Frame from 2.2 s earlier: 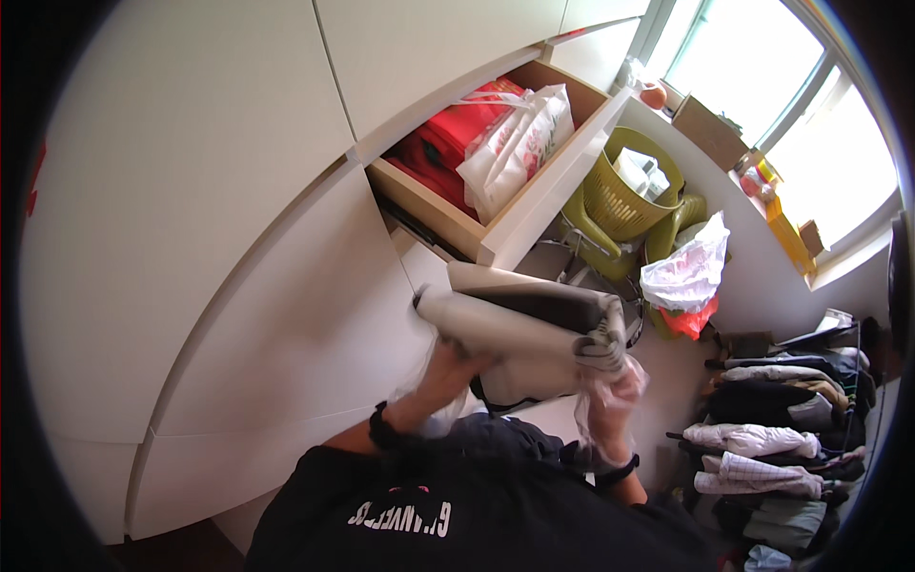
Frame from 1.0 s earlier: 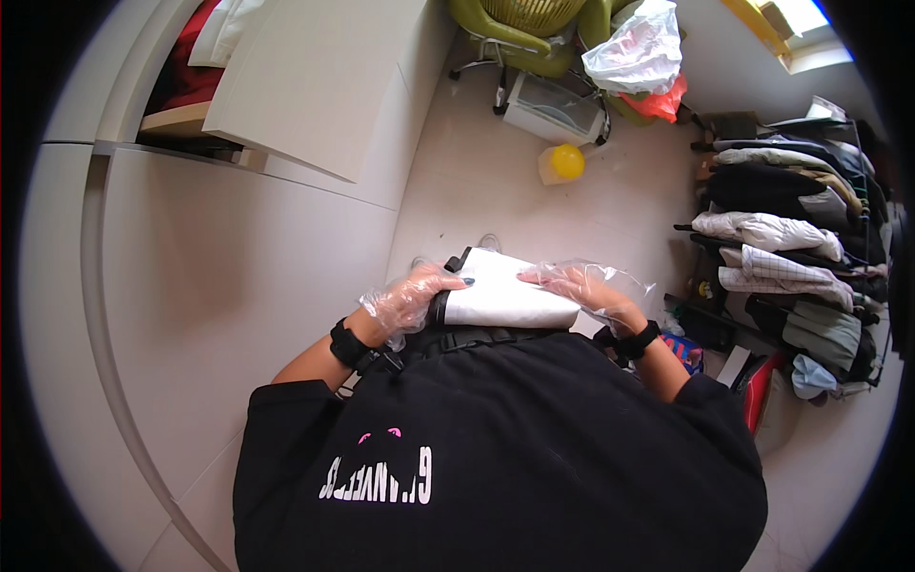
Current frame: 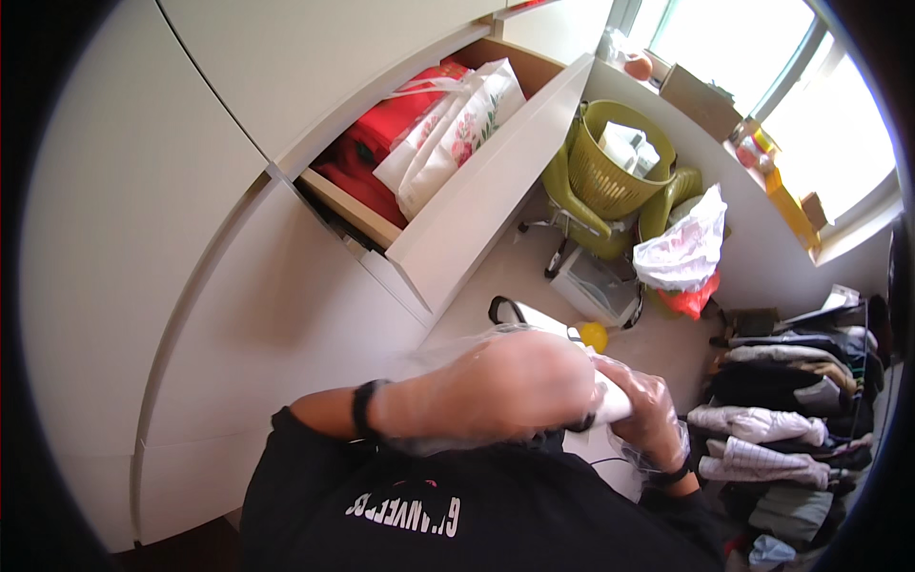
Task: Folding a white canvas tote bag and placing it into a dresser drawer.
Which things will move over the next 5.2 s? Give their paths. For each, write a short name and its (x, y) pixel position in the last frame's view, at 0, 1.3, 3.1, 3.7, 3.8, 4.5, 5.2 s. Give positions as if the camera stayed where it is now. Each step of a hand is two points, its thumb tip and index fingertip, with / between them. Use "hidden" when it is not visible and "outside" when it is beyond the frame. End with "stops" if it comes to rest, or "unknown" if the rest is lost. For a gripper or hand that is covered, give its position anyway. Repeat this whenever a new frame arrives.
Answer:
white canvas tote bag with black trim: (589, 372) (498, 94) (479, 101) (506, 105) (502, 103) (539, 134) (592, 153)
wooden drawer with white front: (472, 179) (472, 179) (472, 179) (472, 179) (485, 200) (525, 224) (581, 228)
left hand: (567, 406)/(589, 395) (442, 186)/(452, 151) (438, 202)/(416, 139) (452, 175)/(401, 109) (455, 188)/(405, 128) (480, 219)/(441, 174) (466, 220)/(424, 128)
right hand: (604, 403)/(593, 361) (533, 86)/(497, 69) (552, 103)/(528, 76) (569, 122)/(557, 97) (559, 116)/(562, 92) (594, 151)/(596, 119) (638, 170)/(644, 146)

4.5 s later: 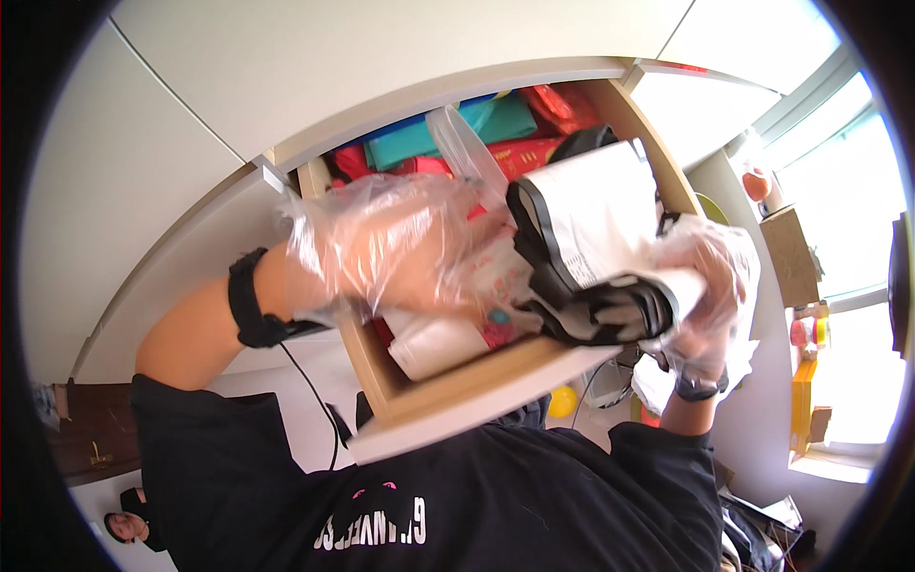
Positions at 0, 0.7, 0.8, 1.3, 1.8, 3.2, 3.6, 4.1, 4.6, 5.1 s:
white canvas tote bag with black trim: (598, 240) (640, 301) (640, 307) (623, 268) (596, 205) (696, 153) (672, 259) (749, 116) (548, 212) (544, 219)
wooden drawer with white front: (508, 357) (544, 430) stops
left hand: (478, 302)/(469, 220) (454, 308)/(467, 169) (459, 300)/(468, 160) (452, 267)/(418, 160) (426, 362)/(453, 263) (517, 387)/(629, 254) (502, 265)/(571, 203) unknown
right hand: (642, 301)/(671, 259) (669, 363)/(698, 325) (668, 364)/(697, 330) (664, 341)/(691, 288) (645, 266)/(658, 210) (699, 233)/(824, 84) (758, 268)/(781, 189) (880, 221)/(883, 194) (632, 150)/(632, 133) (654, 160)/(643, 153)

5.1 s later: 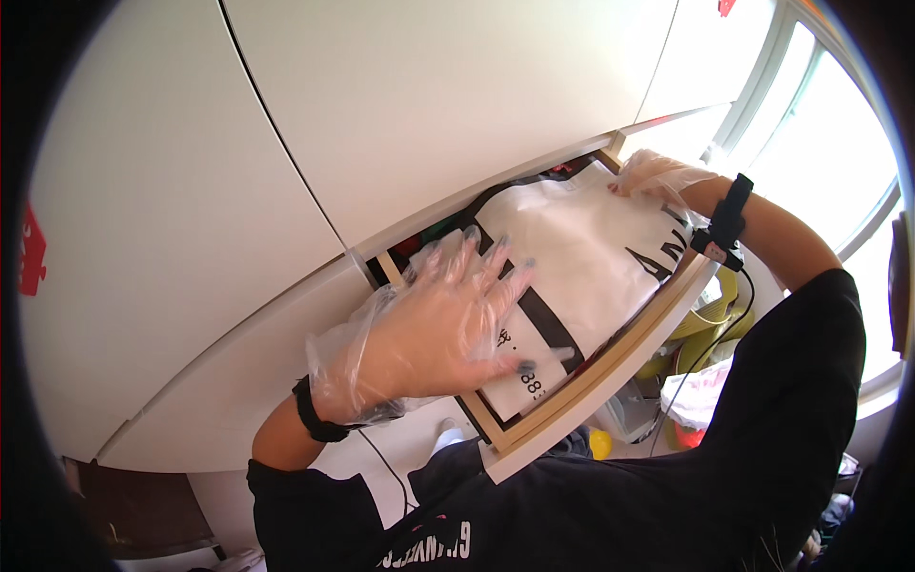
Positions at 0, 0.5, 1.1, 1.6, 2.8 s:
white canvas tote bag with black trim: (572, 272) (554, 265) (548, 245) (520, 246) hidden
wooden drawer with white front: (593, 372) (593, 372) (593, 372) (571, 363) (501, 229)
left hand: (521, 373)/(513, 263) (505, 380)/(552, 288) (480, 332)/(517, 248) (503, 460)/(492, 327) (476, 305)/(499, 258)
right hand: (642, 205)/(633, 201) (614, 206)/(625, 204) (596, 230)/(609, 190) (631, 382)/(598, 263) (494, 252)/(565, 190)

